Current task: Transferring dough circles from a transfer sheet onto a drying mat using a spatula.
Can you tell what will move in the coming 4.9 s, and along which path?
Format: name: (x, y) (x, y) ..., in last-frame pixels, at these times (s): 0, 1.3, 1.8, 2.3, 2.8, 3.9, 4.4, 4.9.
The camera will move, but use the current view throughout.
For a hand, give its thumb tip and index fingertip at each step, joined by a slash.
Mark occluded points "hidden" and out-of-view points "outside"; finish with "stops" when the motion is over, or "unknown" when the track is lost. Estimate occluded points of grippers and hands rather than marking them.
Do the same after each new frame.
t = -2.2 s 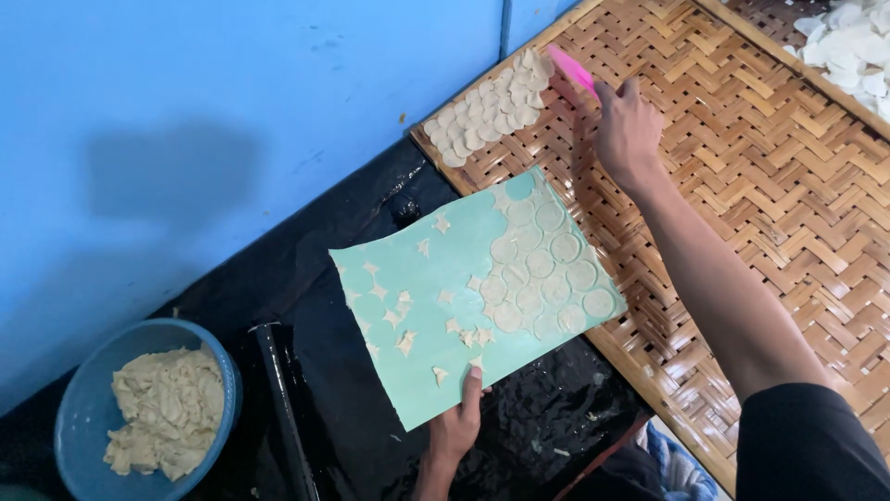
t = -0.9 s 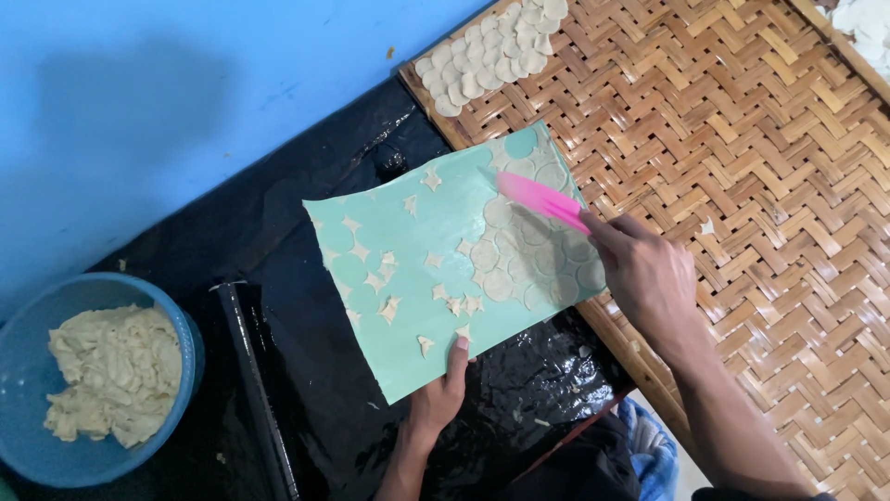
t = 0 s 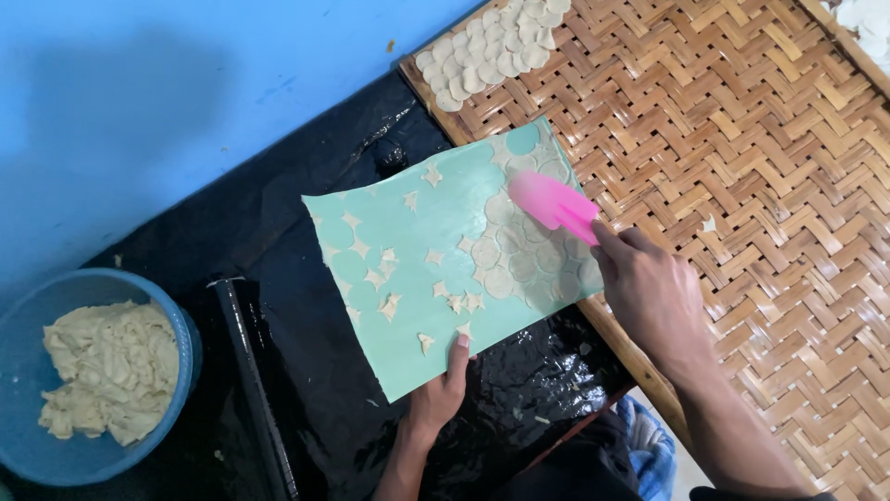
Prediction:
pink spatula: (562, 210) (552, 205) (552, 208) (550, 212) (549, 223) (575, 157) (595, 49) (588, 41)
dough circle: (499, 209) (499, 209) (499, 209) (492, 211) (489, 216) (525, 134) (554, 22) (553, 24)
right hand: (593, 252)/(592, 229) (581, 246)/(579, 222) (598, 251)/(584, 220) (594, 244)/(585, 223) (596, 262)/(588, 236) (611, 200)/(612, 184) (613, 83)/(621, 74) (607, 93)/(611, 51)

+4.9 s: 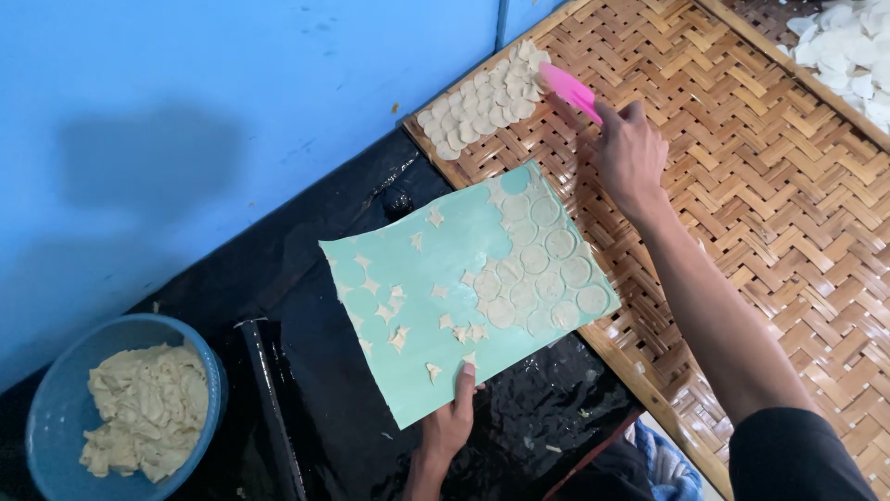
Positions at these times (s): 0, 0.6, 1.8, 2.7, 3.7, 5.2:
pink spatula: (574, 93) (566, 229) (553, 292) (549, 293) (538, 285) (542, 251)
right hand: (595, 137)/(596, 101) (597, 268)/(598, 247) (589, 328)/(591, 310) (590, 326)/(585, 307) (574, 322)/(571, 299) (576, 292)/(576, 271)

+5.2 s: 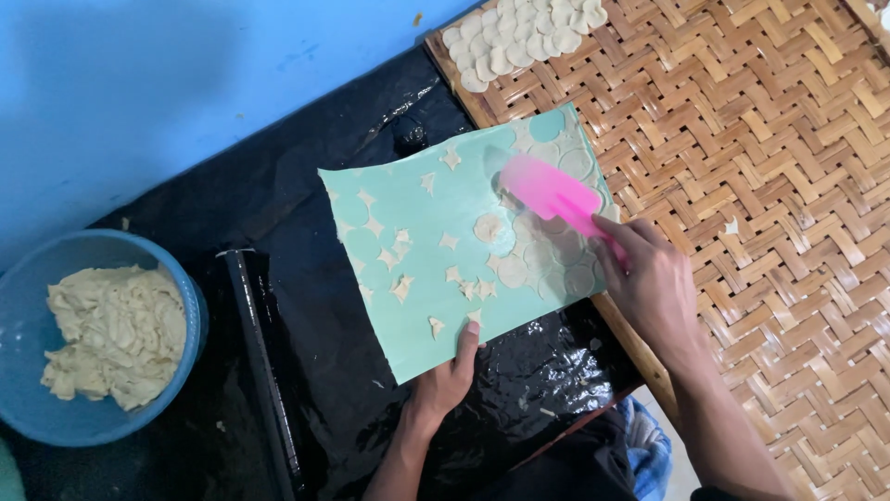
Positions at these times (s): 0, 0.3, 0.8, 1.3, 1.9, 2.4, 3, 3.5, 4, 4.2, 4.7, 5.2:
pink spatula: (562, 199) (560, 223) (540, 232) (542, 237) (552, 243) (530, 238) (580, 162) (634, 38) (644, 19) (656, 33) (597, 226) (591, 225)
dough circle: (488, 228) (488, 228) (472, 232) (470, 233) (472, 232) (467, 223) (529, 125) outside outside outside hidden hidden
right hand: (593, 246)/(595, 223) (593, 264)/(595, 242) (584, 267)/(585, 252) (587, 275)/(585, 250) (589, 277)/(591, 257) (566, 272)/(566, 254) (607, 209)/(602, 199) (646, 74)/(652, 72) (666, 56)/(670, 39) (672, 87)/(680, 69) (634, 269)/(636, 249) (624, 270)/(625, 249)

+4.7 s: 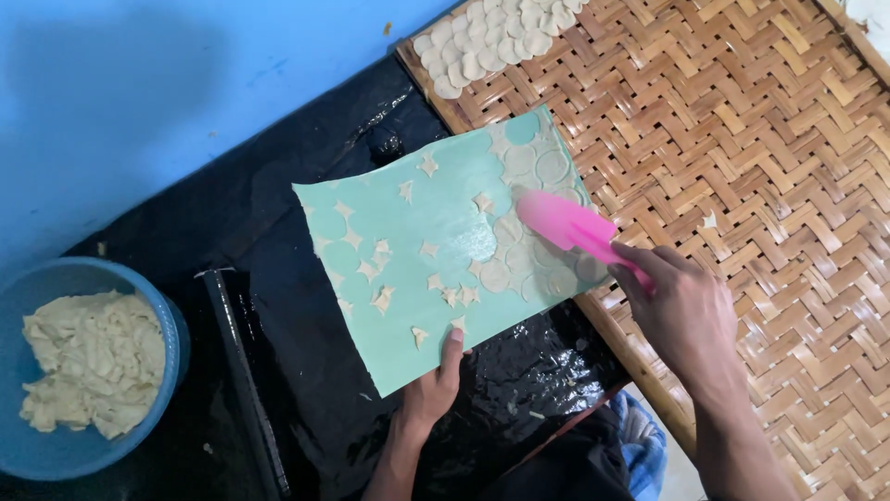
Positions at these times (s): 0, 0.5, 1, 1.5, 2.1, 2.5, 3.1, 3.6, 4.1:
pink spatula: (577, 230) (571, 228) (558, 235) (617, 74) (607, 39) (615, 70) (588, 166) (576, 169) (570, 173)
dough circle: (508, 230) (508, 230) (501, 223) (578, 41) (567, 10) (575, 9) stops
right hand: (615, 271)/(616, 250) (605, 272)/(606, 250) (606, 270)/(602, 254) (636, 114)/(642, 105) (628, 81)/(632, 58) (635, 120)/(643, 100) (613, 211)/(617, 189) (605, 207)/(608, 188) (610, 209)/(607, 195)

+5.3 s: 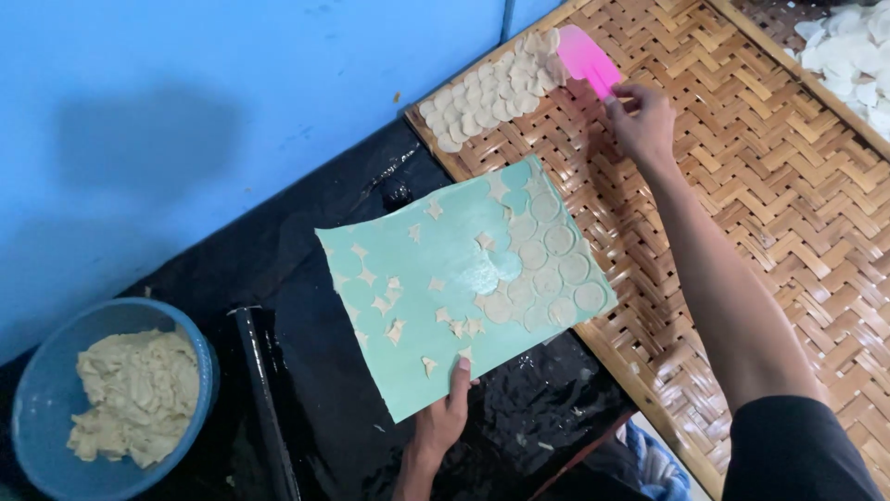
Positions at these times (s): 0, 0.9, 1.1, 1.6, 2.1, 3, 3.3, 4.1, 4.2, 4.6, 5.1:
mint green transfer sheet: (460, 284) (460, 284) (459, 282) (460, 267) (456, 265) stops
pink spatula: (592, 65) (595, 47) (592, 81) (580, 244) (555, 297) (562, 303) (555, 311) (548, 346) (549, 346) (547, 350) (549, 339)
dough circle: (498, 308) (498, 308) (498, 308) (498, 308) (498, 308) (498, 308) (490, 303) (483, 347) stops
left hand: (465, 366)/(468, 361) (463, 362)/(469, 359) (445, 355)/(471, 354) (434, 342)/(455, 343) (435, 346)/(459, 353) (439, 348)/(461, 353) (438, 347)/(459, 353) (445, 347)/(458, 351) (446, 348)/(458, 353) (465, 342)/(455, 335) (462, 340)/(445, 328)
right hand: (612, 99)/(616, 92) (614, 81)/(610, 59) (614, 121)/(617, 100) (611, 286)/(612, 264) (597, 341)/(593, 318) (598, 346)/(597, 323) (597, 348)/(596, 325) (600, 373)/(590, 359) (600, 370)/(594, 358) (596, 372)/(589, 359) (602, 367)/(593, 355)

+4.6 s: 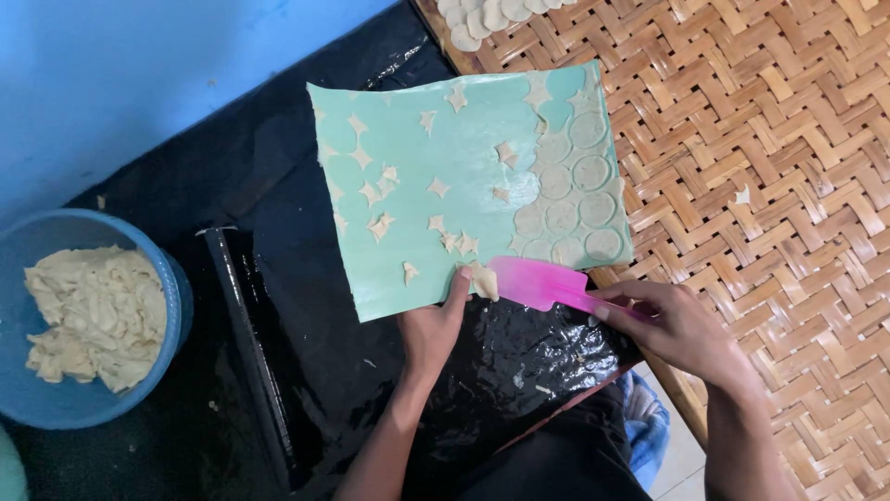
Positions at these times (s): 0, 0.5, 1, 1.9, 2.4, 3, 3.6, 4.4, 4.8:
mint green transfer sheet: (467, 185) (465, 183) (466, 178) (465, 178) (407, 258) (405, 267) (413, 270) (398, 277) (399, 266)
pink spatula: (552, 287) (555, 276) (547, 281) (575, 254) (569, 302) (531, 275) (526, 246) (515, 250) (516, 243)
dough circle: (484, 281) (488, 279) (483, 267) (498, 242) (479, 273) (460, 259) stops
left hand: (466, 273)/(456, 266) (464, 270)/(447, 257) (464, 266)/(449, 256) (446, 258)/(460, 271) (449, 330)/(485, 330) (468, 336)/(500, 336) (465, 348)/(492, 339) (452, 338)/(482, 333) (447, 337)/(477, 332)
right hand: (601, 312)/(595, 299) (608, 308)/(599, 295) (600, 323)/(595, 298) (614, 306)/(614, 283) (622, 335)/(618, 313) (579, 309)/(578, 292) (584, 267)/(572, 244) (564, 286)/(557, 263) (562, 275)/(562, 258)

